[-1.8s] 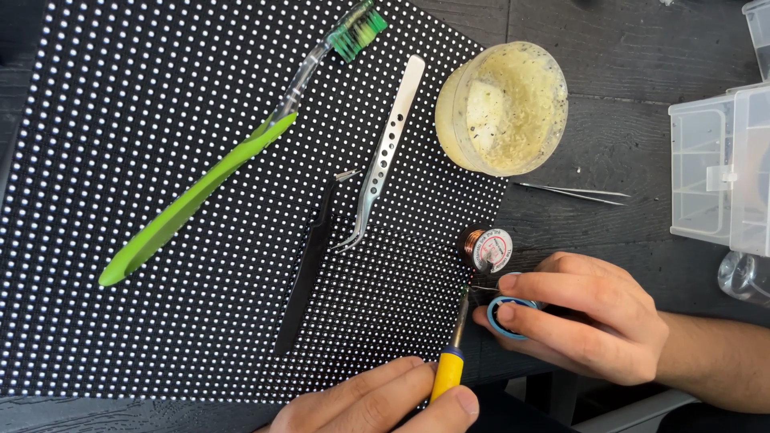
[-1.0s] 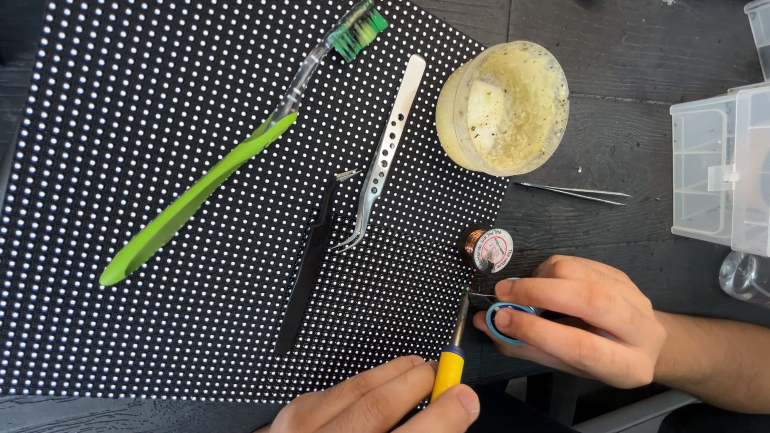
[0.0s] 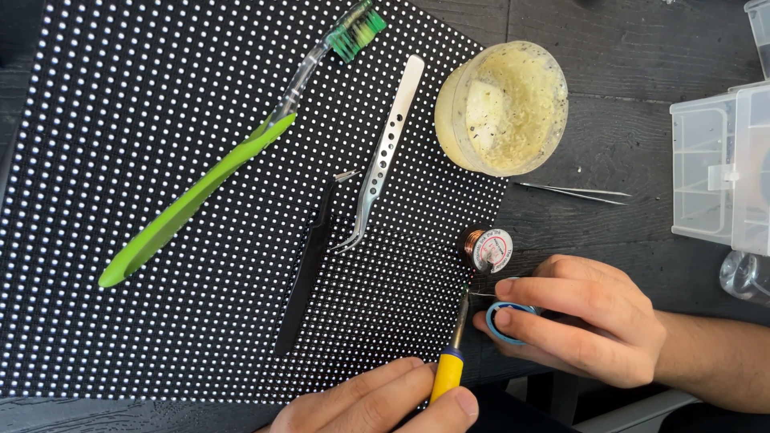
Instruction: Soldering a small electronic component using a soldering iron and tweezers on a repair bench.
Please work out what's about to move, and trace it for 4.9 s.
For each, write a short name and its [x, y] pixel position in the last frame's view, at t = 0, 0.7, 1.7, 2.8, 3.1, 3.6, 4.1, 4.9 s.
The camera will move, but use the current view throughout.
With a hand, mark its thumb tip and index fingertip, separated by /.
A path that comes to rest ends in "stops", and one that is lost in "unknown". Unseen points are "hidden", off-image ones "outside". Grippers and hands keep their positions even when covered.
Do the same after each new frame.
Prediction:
left hand: [444, 413]/[468, 394] [438, 419]/[467, 398] [440, 420]/[469, 398] [437, 424]/[466, 400] [437, 419]/[467, 399] [440, 420]/[466, 401] [437, 428]/[466, 403] [440, 417]/[464, 398]

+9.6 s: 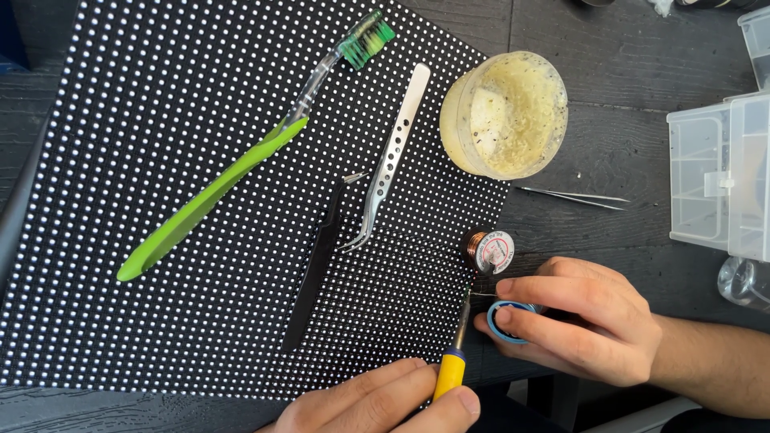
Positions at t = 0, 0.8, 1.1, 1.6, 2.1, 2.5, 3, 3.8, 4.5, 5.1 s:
soldering iron with yellow grip: [450, 370] [451, 371] [451, 371] [449, 372] [450, 373] [450, 375] [450, 377] [447, 412] hidden hidden
blue solder wire spool: [513, 310] [513, 312] [513, 313] [512, 312] [512, 312] [512, 312] [513, 312] [577, 298] [683, 209] [718, 241]
left hand: [445, 405]/[466, 391] [445, 405]/[467, 394] [440, 407]/[466, 391] [438, 409]/[465, 393] [440, 407]/[464, 392] [439, 411]/[465, 394] [439, 412]/[465, 397] outside/[463, 429] unknown
right hand: [482, 320]/[505, 311] [482, 320]/[505, 311] [482, 322]/[504, 312] [482, 321]/[504, 312] [483, 319]/[503, 311] [483, 319]/[503, 311] [484, 320]/[506, 311] [545, 315]/[576, 288] [644, 229]/[669, 180] [614, 323]/[620, 272]

